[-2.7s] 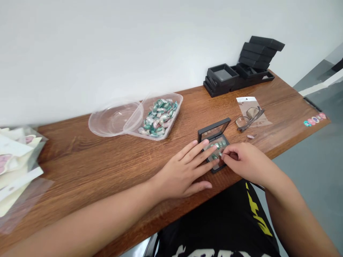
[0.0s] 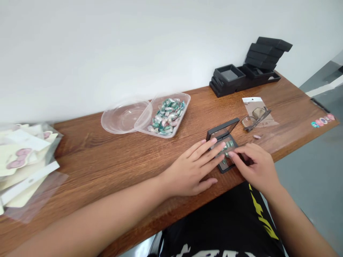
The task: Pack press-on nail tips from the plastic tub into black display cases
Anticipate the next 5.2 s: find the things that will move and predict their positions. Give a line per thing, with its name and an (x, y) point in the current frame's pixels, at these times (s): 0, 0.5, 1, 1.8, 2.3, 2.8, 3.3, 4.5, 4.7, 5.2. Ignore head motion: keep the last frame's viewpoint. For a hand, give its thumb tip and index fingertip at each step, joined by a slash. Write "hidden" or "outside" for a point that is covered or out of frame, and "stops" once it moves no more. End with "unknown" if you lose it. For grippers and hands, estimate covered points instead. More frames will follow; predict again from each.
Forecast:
green jeweled nail tip: hidden hidden hidden (143, 102) (251, 134) (245, 159) (237, 155) (232, 152) stops
left hand: (218, 180)/(225, 156) (221, 193)/(211, 185) (221, 194)/(204, 187) (220, 192)/(209, 185) (220, 185)/(207, 182) (218, 180)/(214, 179) (216, 181)/(221, 176) stops
right hand: (232, 153)/(232, 156) (267, 93)/(275, 47) (161, 119)/(156, 122) (141, 109)/(152, 111) (256, 140)/(257, 152) (245, 159)/(252, 164) (238, 153)/(243, 161) (235, 154)/(234, 152) stops

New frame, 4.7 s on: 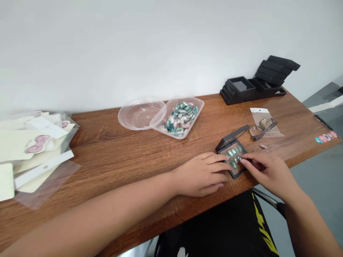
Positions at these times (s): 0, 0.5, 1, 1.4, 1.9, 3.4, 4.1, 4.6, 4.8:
black hinged display case: (233, 153) (233, 153) (233, 153) (235, 159) (234, 158) stops
right hand: (243, 161)/(240, 159) (243, 162)/(240, 160) (246, 161)/(242, 160) (209, 133)/(207, 137) (175, 122)/(166, 121) (182, 118)/(188, 120) (180, 122)/(178, 118) (182, 128)/(181, 129) (181, 127)/(182, 129)

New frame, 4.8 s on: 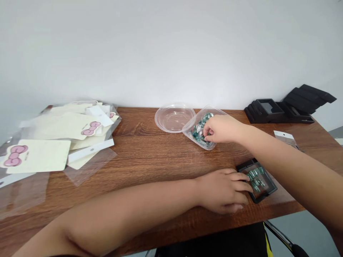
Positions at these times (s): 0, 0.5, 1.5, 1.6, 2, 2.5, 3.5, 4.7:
glossy green nail tip: hidden hidden (208, 131) (208, 131) (207, 129) (212, 126) (286, 179) (262, 178)
right hand: (207, 138)/(207, 139) (210, 138)/(206, 140) (209, 134)/(209, 135) (208, 133)/(208, 134) (208, 129)/(208, 131) (213, 129)/(210, 129) (289, 182)/(287, 182) (267, 180)/(261, 179)

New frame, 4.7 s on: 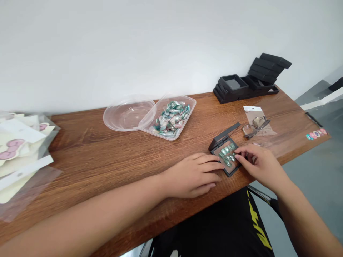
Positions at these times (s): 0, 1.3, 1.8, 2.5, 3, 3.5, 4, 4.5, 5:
pale press-on nail tip: hidden hidden hidden (160, 122) (168, 111) hidden hidden hidden hidden
right hand: (238, 155)/(234, 155) (171, 127)/(165, 130) (170, 128)/(170, 131) (162, 123)/(164, 124) (169, 114)/(168, 113) (176, 131)/(172, 131) (176, 129)/(173, 133) (176, 130)/(175, 134) (161, 119)/(165, 117)

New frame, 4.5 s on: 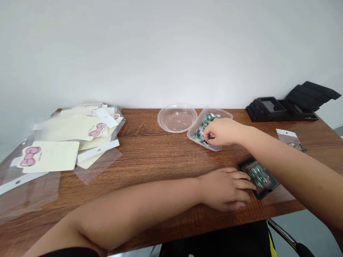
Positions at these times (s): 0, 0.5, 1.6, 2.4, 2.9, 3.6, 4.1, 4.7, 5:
black hinged display case: (259, 176) (259, 175) (258, 176) (257, 171) (257, 170) (257, 171) (255, 169) (251, 167) (251, 165)
small green nail tip: hidden (213, 128) (232, 126) (275, 177) (271, 177) (269, 177) (265, 172) (263, 172) (255, 169)
left hand: (244, 207)/(245, 200) (245, 207)/(244, 201) (245, 206)/(243, 200) (243, 202)/(245, 201) (245, 202)/(247, 201) (245, 202)/(246, 200) (245, 202)/(246, 200) (244, 195)/(246, 194) (243, 192)/(255, 183)
right hand: (211, 140)/(209, 143) (213, 132)/(214, 130) (235, 129)/(236, 129) (278, 176)/(278, 178) (274, 178)/(272, 182) (273, 180)/(271, 177) (269, 173)/(265, 172) (268, 174)/(264, 172) (259, 180)/(255, 168)

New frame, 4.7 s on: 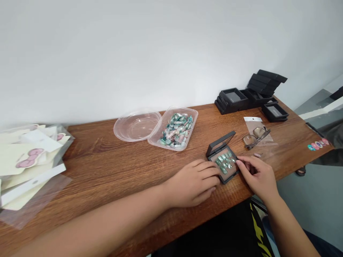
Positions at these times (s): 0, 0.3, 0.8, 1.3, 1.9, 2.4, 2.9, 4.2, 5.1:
small green nail tip: (234, 161) (226, 159) hidden hidden hidden hidden hidden hidden hidden
left hand: (216, 188)/(219, 186) (215, 185)/(226, 173) (214, 186)/(224, 172) (214, 187)/(224, 172) (214, 186)/(225, 168) (214, 184)/(218, 169) (215, 184)/(220, 174) stops
right hand: (238, 161)/(236, 159) (231, 169)/(226, 158) (228, 172)/(222, 161) (230, 172)/(224, 164) (230, 171)/(223, 164) (227, 171)/(219, 164) (227, 173)/(218, 166) (227, 178)/(222, 171) (230, 174)/(226, 169)

